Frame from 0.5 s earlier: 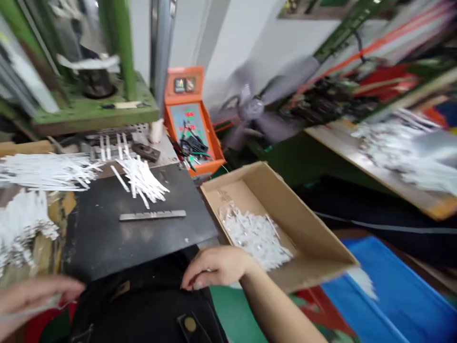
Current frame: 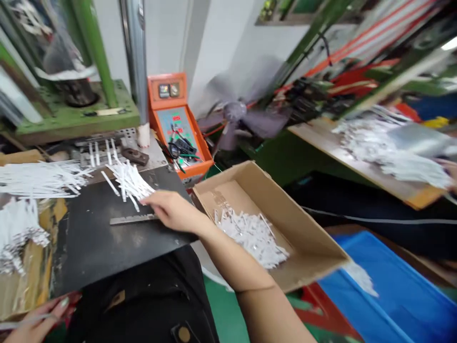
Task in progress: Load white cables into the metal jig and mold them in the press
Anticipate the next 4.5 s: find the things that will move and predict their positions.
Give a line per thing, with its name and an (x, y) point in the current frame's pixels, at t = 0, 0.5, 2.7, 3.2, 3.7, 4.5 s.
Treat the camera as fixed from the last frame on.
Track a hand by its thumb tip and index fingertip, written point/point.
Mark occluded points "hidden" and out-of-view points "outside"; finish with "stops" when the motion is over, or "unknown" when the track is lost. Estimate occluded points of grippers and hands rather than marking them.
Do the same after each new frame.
slotted metal jig bar: (136, 219) (136, 219) (136, 219) (136, 219) (137, 225) (98, 264)
right hand: (153, 205)/(137, 203) (112, 156)/(107, 151) (219, 209)/(223, 209) (207, 229)/(208, 231) (154, 227)/(150, 221) (34, 237)/(50, 234)

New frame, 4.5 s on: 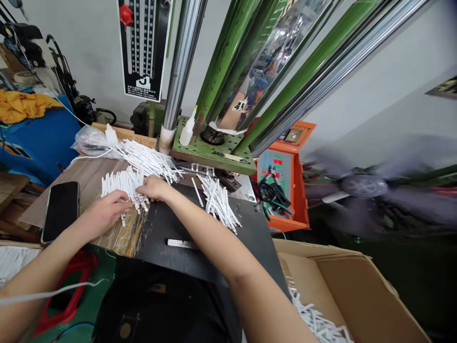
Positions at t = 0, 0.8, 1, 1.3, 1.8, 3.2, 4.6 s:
slotted metal jig bar: (187, 245) (199, 243) (200, 243) (209, 243) (216, 242) (203, 244) (201, 238)
slotted metal jig bar: (207, 164) (207, 164) (207, 164) (207, 164) (207, 164) (207, 164) (219, 178)
short white cable: hidden (155, 227) (189, 208) (191, 232) hidden (183, 263) hidden
small bunch of white cables: hidden (237, 258) (243, 240) (235, 245) (259, 236) (227, 264) hidden
left hand: (127, 208)/(132, 208) (142, 230)/(148, 232) (173, 222)/(176, 223) (199, 240)/(200, 242) (208, 230)/(219, 219) (179, 238)/(186, 232) (199, 172)/(204, 171)
right hand: (139, 191)/(145, 195) (227, 255)/(222, 257) (226, 244)/(221, 244) (224, 245)/(218, 248) (236, 234)/(231, 235) (222, 244)/(212, 243) (231, 185)/(231, 176)

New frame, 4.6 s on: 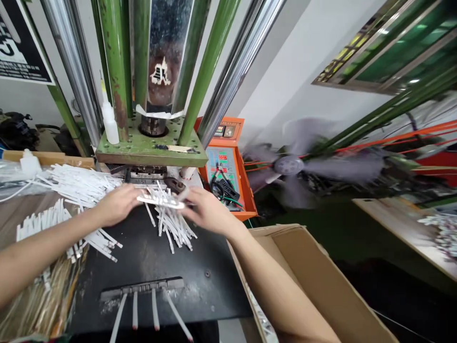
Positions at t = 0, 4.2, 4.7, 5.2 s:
slotted metal jig bar: (161, 200) (200, 236) (168, 253) (152, 289)
right hand: (171, 208)/(171, 197) (206, 280)/(210, 280) (188, 266)/(184, 262) (107, 265)/(117, 249)

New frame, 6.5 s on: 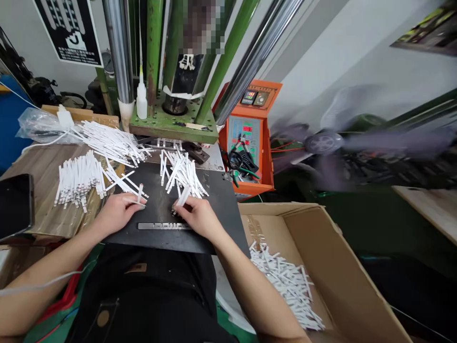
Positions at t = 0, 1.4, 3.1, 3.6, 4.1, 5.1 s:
slotted metal jig bar: (170, 143) (170, 143) (170, 143) (169, 127) (176, 143) (196, 215)
slotted metal jig bar: (164, 226) (175, 225) (173, 220) stops
molded set of white cables: hidden hidden (167, 137) (164, 142) (172, 158) (236, 219)
short white cable: (140, 194) (172, 237) (156, 233) stops
small bunch of white cables: (183, 197) (200, 238) (185, 230) stops
left hand: (140, 204)/(143, 205) (162, 223)/(167, 230) unknown
right hand: (180, 209)/(179, 211) (196, 232)/(185, 232) unknown

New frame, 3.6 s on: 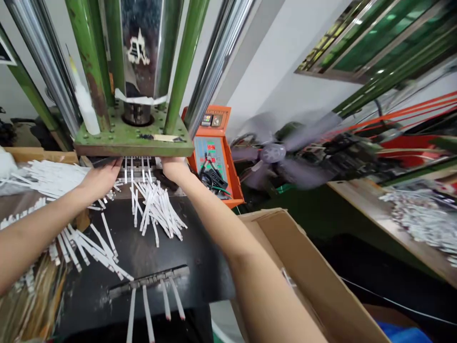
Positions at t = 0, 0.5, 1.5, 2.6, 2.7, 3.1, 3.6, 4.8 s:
slotted metal jig bar: (137, 163) (147, 179) (179, 263) stops
slotted metal jig bar: (149, 280) (149, 280) (149, 280) hidden hidden (138, 170) stops
molded set of white cables: (137, 171) (147, 188) (220, 249) hidden hidden hidden hidden hidden
short white cable: (131, 313) (131, 313) (131, 313) hidden hidden hidden (129, 172) (129, 172)
small bunch of white cables: (166, 300) (166, 300) (166, 300) hidden hidden hidden (143, 174) (143, 174)
right hand: (164, 164)/(156, 156) (164, 181)/(164, 177) (218, 245)/(212, 244) unknown

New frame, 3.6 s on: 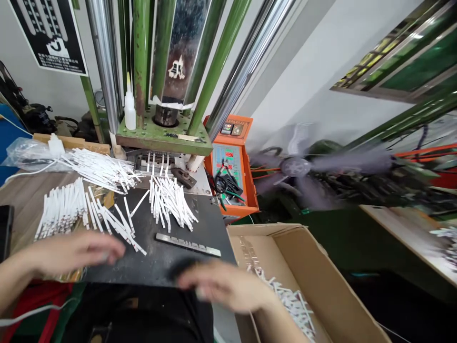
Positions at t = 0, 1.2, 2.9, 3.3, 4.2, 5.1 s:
slotted metal jig bar: (188, 245) (188, 245) (188, 245) (188, 245) (188, 245) (166, 272)
left hand: (113, 249)/(114, 239) (103, 289)/(103, 295) (98, 278)/(93, 291) (101, 290)/(102, 294) (98, 282)/(102, 289) (142, 239)/(148, 241)
right hand: (192, 283)/(173, 280) (177, 172)/(169, 158) (200, 283)/(193, 277) (198, 289)/(191, 280) (213, 285)/(214, 305) (187, 275)/(183, 271)

